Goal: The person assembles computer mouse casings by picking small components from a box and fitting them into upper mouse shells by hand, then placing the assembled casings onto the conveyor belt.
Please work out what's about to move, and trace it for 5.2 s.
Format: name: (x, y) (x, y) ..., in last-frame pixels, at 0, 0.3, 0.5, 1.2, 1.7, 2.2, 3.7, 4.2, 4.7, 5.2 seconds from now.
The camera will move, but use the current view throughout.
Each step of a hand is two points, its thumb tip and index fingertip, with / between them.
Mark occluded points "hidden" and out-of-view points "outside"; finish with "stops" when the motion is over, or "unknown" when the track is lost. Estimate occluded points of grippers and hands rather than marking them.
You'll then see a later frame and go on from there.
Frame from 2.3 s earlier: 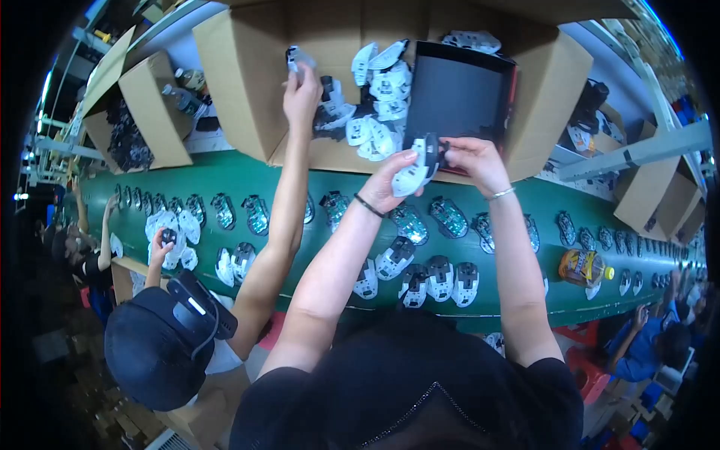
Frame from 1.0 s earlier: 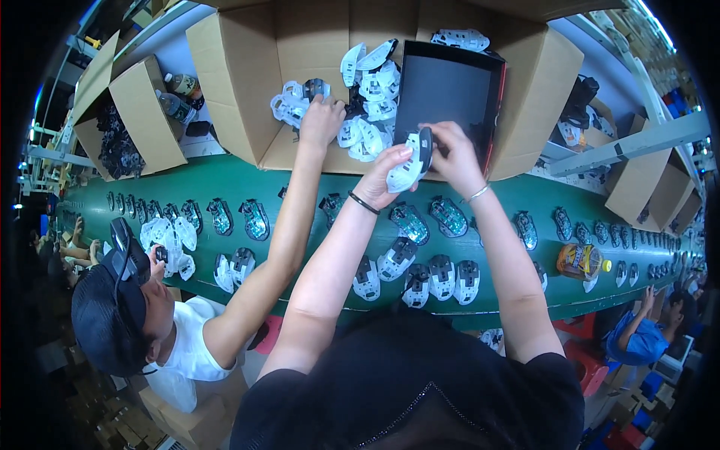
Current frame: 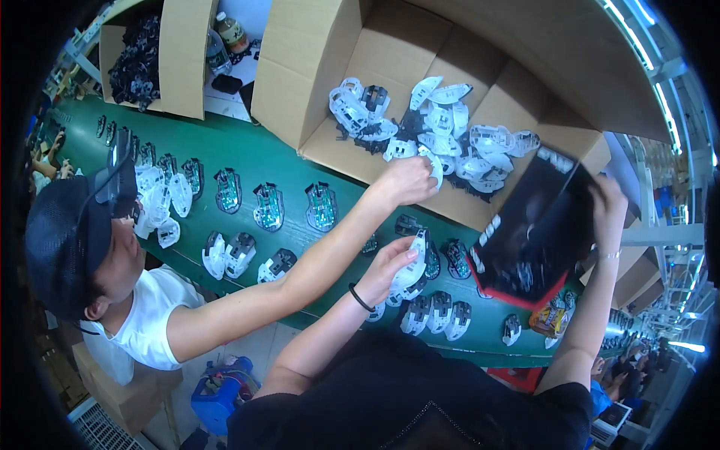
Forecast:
black box with red rim: (536, 228) (517, 263) (497, 210) (490, 166) (477, 161) stops
white and black mouse shell: (411, 262) (405, 266) (395, 260) (383, 251) (379, 251) (379, 255) (369, 283) (372, 287) (330, 279) (277, 260)
small black side button: hidden hidden hidden hidden hidden hidden (397, 293) (385, 294) (342, 280) hidden
left hand: (415, 251)/(423, 240) (403, 252)/(416, 249) (392, 249)/(407, 246) (378, 234)/(398, 233) (371, 234)/(395, 235) (369, 238)/(394, 237) (374, 296)/(356, 248) (375, 314)/(369, 249) (337, 298)/(325, 247) (274, 257)/(271, 238)
right hand: (592, 186)/(591, 176) (568, 214)/(567, 205) (548, 160)/(546, 153) (491, 137)/(490, 136) (471, 161)/(475, 161) (446, 179)/(446, 175) (384, 291)/(399, 285) (376, 308)/(383, 263) (338, 288)/(337, 259) (329, 126)/(329, 125)

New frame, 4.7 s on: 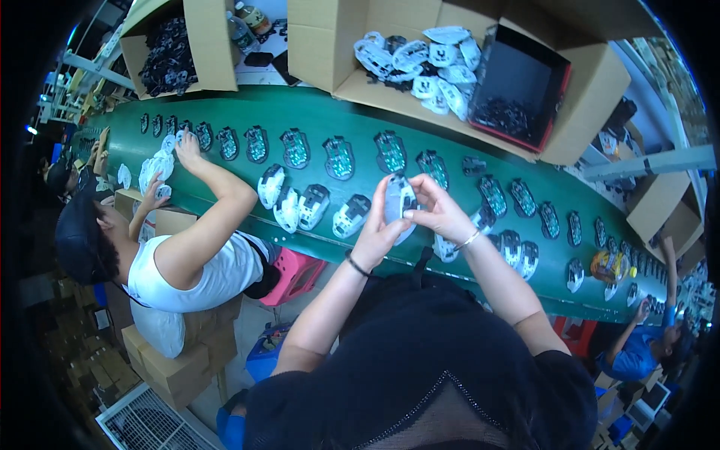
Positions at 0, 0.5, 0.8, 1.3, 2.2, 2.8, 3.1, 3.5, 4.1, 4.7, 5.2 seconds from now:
white and black mouse shell: (399, 206) (333, 188) (350, 172) (399, 210) (417, 216) (419, 214) (451, 214) (533, 259) (565, 274) stops
black mouse button cover: (474, 165) (474, 165) (474, 165) (474, 165) (474, 165) (474, 165) (474, 165) (471, 169) hidden hidden (228, 195)
small black plastic insert: hidden hidden (391, 131) (406, 200) (415, 208) (411, 208) (439, 210) hidden hidden hidden hidden
left hand: (409, 224)/(392, 176) (340, 192)/(335, 178) (352, 178)/(355, 161) (404, 218)/(403, 178) (406, 223)/(403, 185) (405, 222)/(404, 188) (438, 222)/(438, 193) (465, 160)/(460, 158) (164, 183)/(173, 170) (276, 171)/(276, 159) (464, 259)/(487, 242)
right hand: (409, 213)/(405, 185) (377, 79)/(377, 80) (400, 122)/(393, 118) (419, 201)/(417, 194) (427, 218)/(439, 197) (415, 222)/(420, 200) (443, 224)/(450, 204) (530, 267)/(540, 258) (558, 274)/(555, 265) (562, 280)/(577, 268) (503, 272)/(527, 247)

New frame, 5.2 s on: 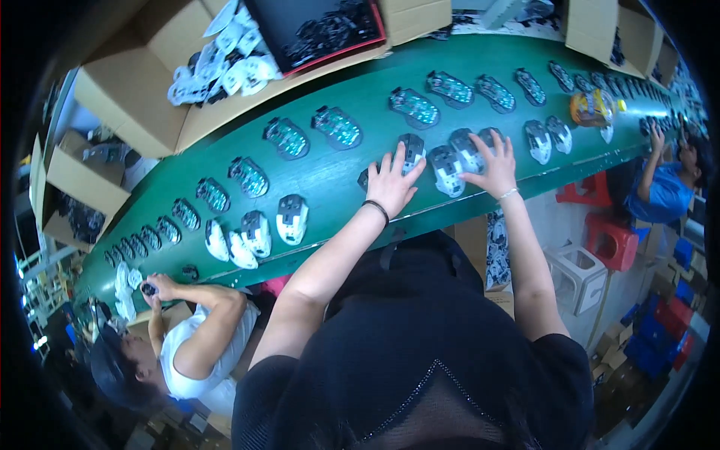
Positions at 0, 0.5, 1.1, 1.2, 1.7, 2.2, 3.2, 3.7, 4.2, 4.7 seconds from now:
white and black mouse shell: (411, 153) (324, 185) (292, 206) (266, 210) (229, 216) (237, 210) (206, 208) (206, 240) (189, 255) (180, 256)
white and black mouse shell: (491, 144) (422, 162) (368, 182) (358, 186) stops
white and black mouse shell: (467, 151) (394, 170) (340, 205) (329, 212) stops
white and black mouse shell: (447, 171) (372, 192) (340, 193) (334, 193) (306, 195) stops
white and black mouse shell: (374, 182) (297, 214) (288, 230) stops
small black side button: hidden hidden hidden hidden hidden (330, 21) (242, 136) (228, 210) stops
left hand: (412, 190)/(424, 161) (338, 213)/(336, 186) (269, 190)/(288, 166) (243, 201)/(262, 175) (215, 213)/(237, 183) (224, 198)/(242, 176) (202, 184)/(222, 157) (214, 199)/(231, 177) (235, 226)/(218, 187) (229, 236)/(210, 190)
right hand: (464, 177)/(474, 137) (396, 193)/(401, 155) (311, 192)/(297, 167) (269, 153)/(262, 143) (304, 23)/(298, 17) (323, 19)/(322, 11) (246, 131)/(245, 127) (232, 205)/(229, 205) (227, 216)/(213, 209) (228, 231)/(211, 193)

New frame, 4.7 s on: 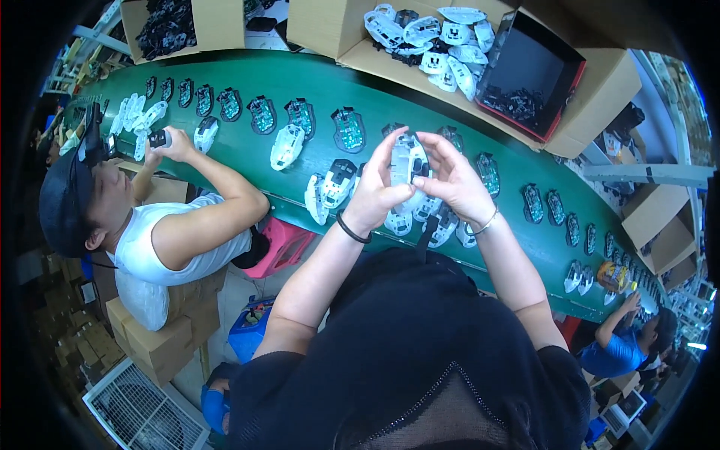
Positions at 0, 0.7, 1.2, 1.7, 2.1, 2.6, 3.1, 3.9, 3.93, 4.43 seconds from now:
white and black mouse shell: (408, 166) (344, 143) (355, 119) (371, 145) (366, 161) (430, 163) (554, 261) (545, 266) stops
white and black mouse shell: (467, 232) (467, 232) (467, 232) (467, 232) (467, 232) (467, 232) (467, 232) (351, 184) (349, 182) (372, 177)
small black plastic insert: hidden hidden (395, 96) (382, 152) (382, 160) (423, 168) hidden hidden hidden hidden
small black side button: hidden hidden hidden hidden hidden hidden (407, 177) (400, 174) (402, 176) (375, 168)
left hand: (414, 187)/(407, 132) (359, 152)/(345, 130) (364, 147)/(355, 112) (387, 170)/(370, 125) (383, 178)/(369, 132) (419, 183)/(415, 141) (398, 190)/(405, 181) (335, 155)/(357, 151) (330, 152)/(354, 147) (347, 136)/(371, 137)
right hand: (415, 181)/(414, 136) (394, 49)/(393, 50) (403, 90)/(398, 85) (396, 152)/(394, 143) (398, 168)/(400, 134) (430, 179)/(438, 153) (541, 265)/(556, 260) (411, 182)/(402, 177) (410, 182)/(402, 178) (374, 176)/(376, 165)

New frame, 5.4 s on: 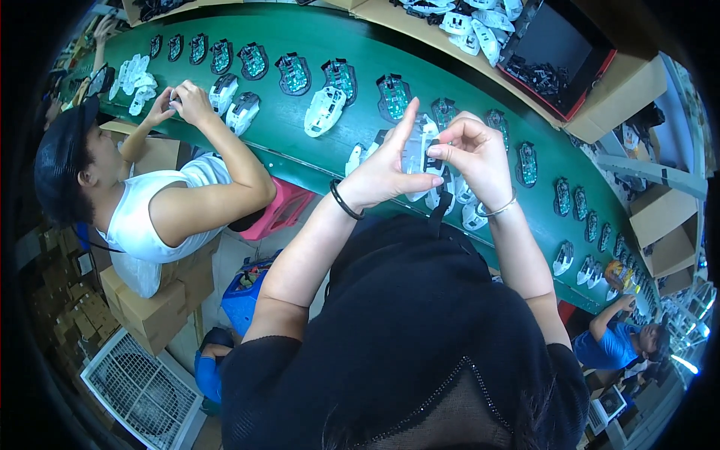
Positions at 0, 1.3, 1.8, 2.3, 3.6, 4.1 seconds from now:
white and black mouse shell: (420, 155) (352, 104) (382, 90) (420, 139) (405, 127) (389, 124)
small black plastic insert: hidden (393, 2) (435, 64) (446, 128) (405, 126) (396, 124)
left hand: (436, 182)/(413, 105) (345, 100)/(347, 90) (386, 101)/(383, 74) (410, 147)/(417, 102) (406, 150)/(398, 98) (394, 144)/(382, 93)
right hand: (430, 153)/(442, 146) (410, 14)/(407, 15) (445, 61)/(439, 57) (452, 137)/(450, 125) (422, 130)/(425, 127) (426, 124)/(434, 107)

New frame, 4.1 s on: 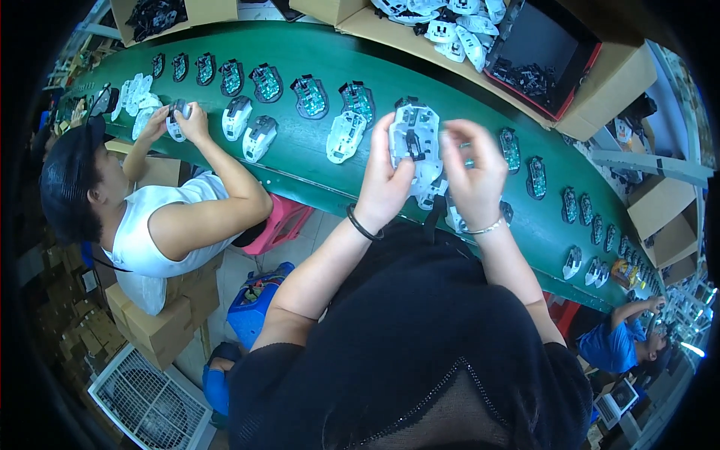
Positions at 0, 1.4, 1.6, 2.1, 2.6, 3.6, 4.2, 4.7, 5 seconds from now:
white and black mouse shell: (415, 146) (411, 149) (405, 152) (429, 151) (567, 246) (559, 248) stops
white and black mouse shell: (499, 225) (499, 225) (499, 225) (499, 225) (499, 225) (499, 225) (499, 225) (500, 222) (499, 210)
white and black mouse shell: (429, 187) (429, 187) (429, 187) (429, 187) (429, 187) (435, 185) (402, 166) (405, 174) (406, 174)
white and black mouse shell: (401, 182) (401, 182) (401, 182) (401, 182) (401, 182) (409, 183) (363, 174) (365, 164) (359, 158)
white and black mouse shell: (382, 196) (382, 196) (382, 196) (382, 196) (382, 196) (382, 196) (337, 156) (329, 161) (329, 161)
left hand: (411, 163)/(399, 116) (401, 169)/(395, 118) (397, 167)/(390, 114) (415, 167)/(414, 117) (404, 185)/(408, 155) (334, 166)/(316, 145) (347, 168)/(341, 138) (390, 188)/(396, 159) (411, 184)/(417, 164)
right hand: (442, 144)/(449, 127) (419, 155)/(415, 139) (426, 157)/(435, 127) (426, 165)/(443, 129) (558, 246)/(571, 235) (430, 216)/(420, 169) (400, 195)/(377, 163) (476, 211)/(500, 203) (475, 195)/(494, 196)

